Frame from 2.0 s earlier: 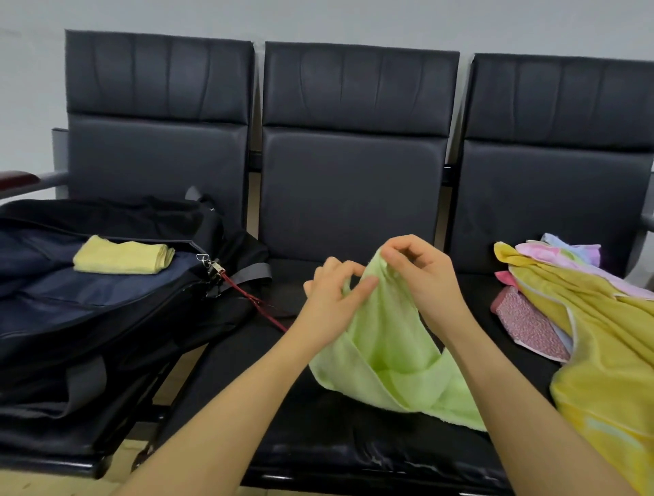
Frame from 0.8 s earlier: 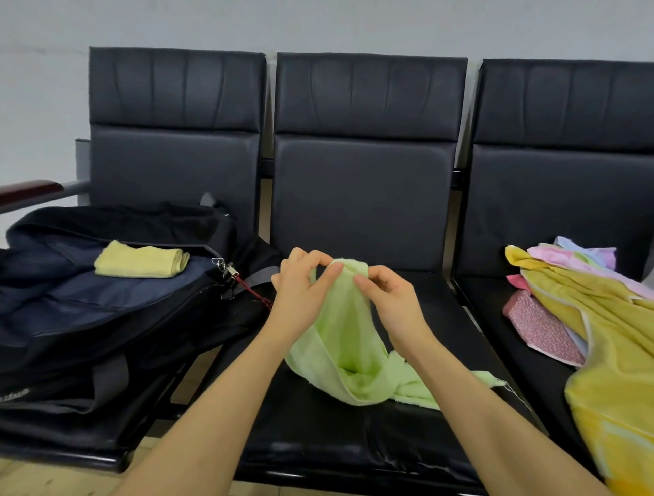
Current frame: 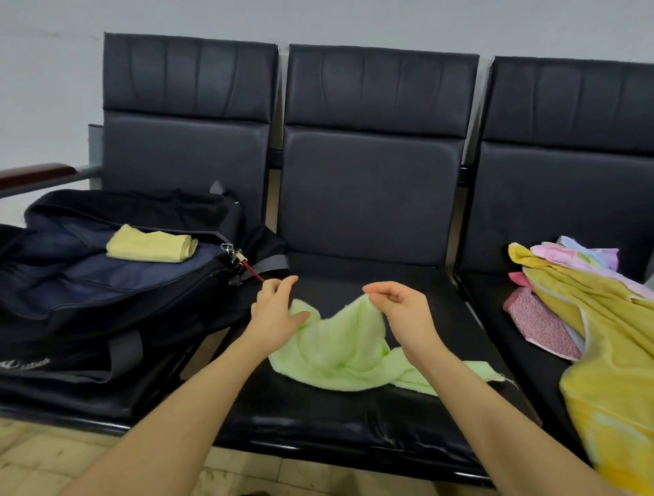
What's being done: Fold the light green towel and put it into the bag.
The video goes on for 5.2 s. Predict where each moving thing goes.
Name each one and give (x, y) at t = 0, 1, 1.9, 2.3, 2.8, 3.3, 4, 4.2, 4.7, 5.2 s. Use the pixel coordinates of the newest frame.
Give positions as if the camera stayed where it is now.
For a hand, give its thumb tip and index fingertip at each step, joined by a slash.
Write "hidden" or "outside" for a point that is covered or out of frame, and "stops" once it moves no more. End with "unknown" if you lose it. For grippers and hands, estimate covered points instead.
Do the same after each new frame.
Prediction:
light green towel: (345, 350) (353, 335) (365, 254) (384, 284) (384, 258) (394, 288) (409, 271) (404, 279) (413, 300) (398, 263)
left hand: (306, 311)/(297, 277) (287, 261)/(287, 270) (257, 149)/(257, 122) (243, 162)/(252, 166) (264, 131)/(265, 108) (276, 144)/(270, 129) (270, 127)/(272, 122) (271, 124)/(262, 140) (271, 129)/(263, 138) (301, 154)/(299, 163)
right hand: (372, 295)/(363, 289) (397, 248)/(396, 240) (522, 143)/(538, 107) (544, 167)/(550, 145) (573, 156)/(591, 119) (569, 175)/(571, 157) (592, 148)/(586, 136) (598, 156)/(590, 150) (629, 157)/(625, 159) (516, 179)/(519, 177)

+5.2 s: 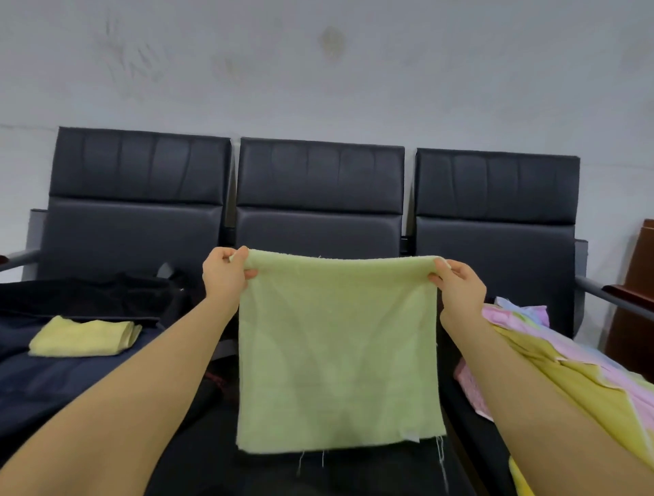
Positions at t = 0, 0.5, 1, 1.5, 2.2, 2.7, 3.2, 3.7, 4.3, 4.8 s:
light green towel: (339, 350) (336, 314) (332, 424) (335, 411) (336, 448) (324, 451) (289, 444) (347, 450) (324, 432) (317, 417)
left hand: (242, 248)/(240, 255) (239, 290)/(240, 295) (240, 375)/(235, 384) (262, 363)/(254, 357) (307, 441)/(299, 416) (263, 425)/(255, 394) (272, 382)/(268, 360) (365, 395)/(351, 372) (304, 428)/(301, 403) (307, 431)/(305, 409)
right hand: (436, 264)/(437, 263) (440, 295)/(434, 295) (425, 383)/(421, 386) (403, 356)/(402, 355) (367, 444)/(366, 414) (358, 450)/(350, 425) (298, 446)/(298, 420) (382, 420)/(380, 407) (345, 443)/(348, 413) (330, 436)/(328, 408)

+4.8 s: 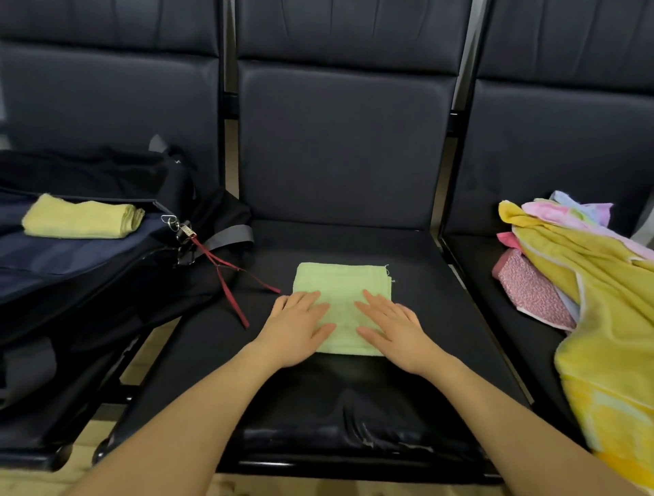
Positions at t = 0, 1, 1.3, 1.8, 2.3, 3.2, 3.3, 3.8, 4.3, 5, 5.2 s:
light green towel: (342, 307) (346, 309) (345, 308) (344, 303) (339, 285) (146, 198) (133, 198) (179, 209) (181, 216) (185, 207) (139, 208)
left hand: (332, 319)/(328, 299) (313, 313)/(300, 321) (307, 286)/(292, 294) (310, 274)/(294, 265) (302, 260)/(286, 261) (65, 162)/(54, 169) (58, 166)/(49, 172) (131, 185)/(124, 190) (154, 208)/(155, 215) (162, 187)/(165, 171) (202, 184)/(210, 175)
right hand: (357, 326)/(353, 299) (371, 345)/(379, 333) (375, 304)/(380, 307) (366, 290)/(393, 290) (370, 272)/(386, 272) (143, 162)/(169, 149) (125, 162)/(148, 151) (183, 185)/(196, 176) (187, 202)/(183, 184) (201, 199)/(201, 179) (248, 200)/(248, 175)

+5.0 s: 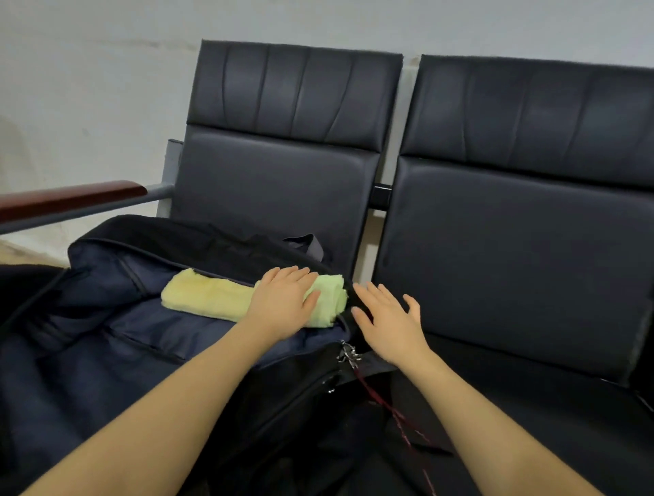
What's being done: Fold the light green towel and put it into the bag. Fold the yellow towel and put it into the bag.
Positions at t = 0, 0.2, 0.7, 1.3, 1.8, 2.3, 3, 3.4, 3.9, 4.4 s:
light green towel: (319, 299) (286, 303) (299, 301) stops
left hand: (317, 285)/(318, 264) (386, 304)/(382, 286) outside outside outside outside outside outside (501, 486)/(466, 465) (529, 447)/(513, 457)
right hand: (355, 304)/(354, 279) (431, 328)/(427, 293) outside outside outside outside outside outside outside outside

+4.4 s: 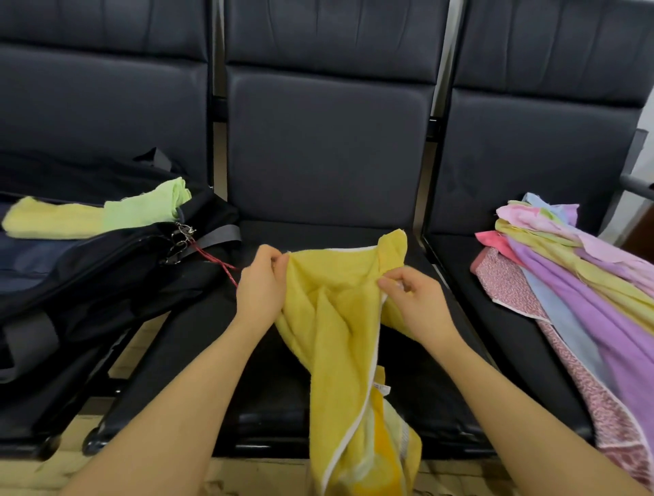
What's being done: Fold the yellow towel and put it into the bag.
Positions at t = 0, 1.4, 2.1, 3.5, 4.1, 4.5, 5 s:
yellow patterned towel with white trim: (342, 337) (328, 389) (320, 390) (274, 380) (326, 245) (320, 295) (319, 277)
left hand: (286, 251)/(282, 261) (296, 230)/(293, 245) (248, 268)/(246, 229) (213, 186)/(218, 165) (166, 77)/outside (145, 113)/(147, 73) (116, 75)/(112, 54)
right hand: (378, 278)/(376, 283) (316, 288)/(323, 294) (318, 275)/(315, 257) (358, 206)/(348, 195) (528, 66)/outside (524, 118)/(533, 75) (555, 91)/(537, 89)

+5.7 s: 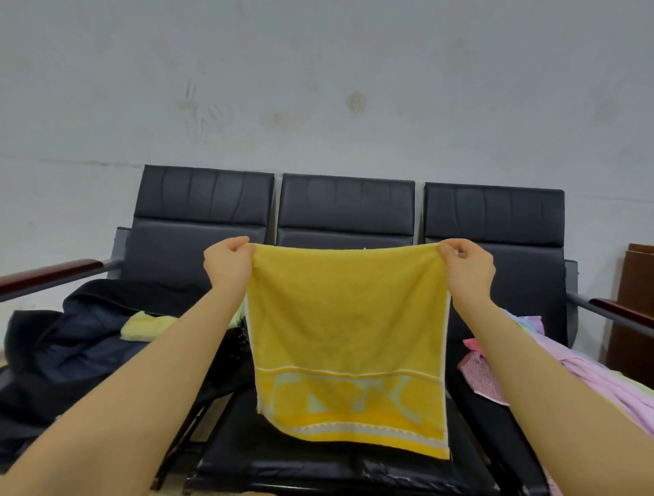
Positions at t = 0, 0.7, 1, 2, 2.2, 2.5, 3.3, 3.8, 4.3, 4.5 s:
yellow patterned towel with white trim: (349, 343) (350, 340) (350, 350) (359, 373) (367, 340) (368, 287) (364, 397) (358, 395) (362, 402) (366, 412)
left hand: (246, 248)/(242, 238) (247, 237)/(246, 232) (253, 242)/(248, 247) (275, 272)/(276, 279) (290, 264)/(293, 273) (293, 257)/(297, 263) (293, 351)/(287, 359) (294, 358)/(287, 352) (347, 398)/(339, 380) (348, 407)/(341, 390)
right hand: (447, 247)/(439, 244) (457, 244)/(462, 229) (462, 254)/(456, 254) (446, 290)/(446, 292) (440, 279)/(440, 279) (445, 269)/(442, 269) (439, 362)/(435, 365) (417, 351)/(416, 354) (384, 387)/(384, 375) (388, 407)/(389, 386)

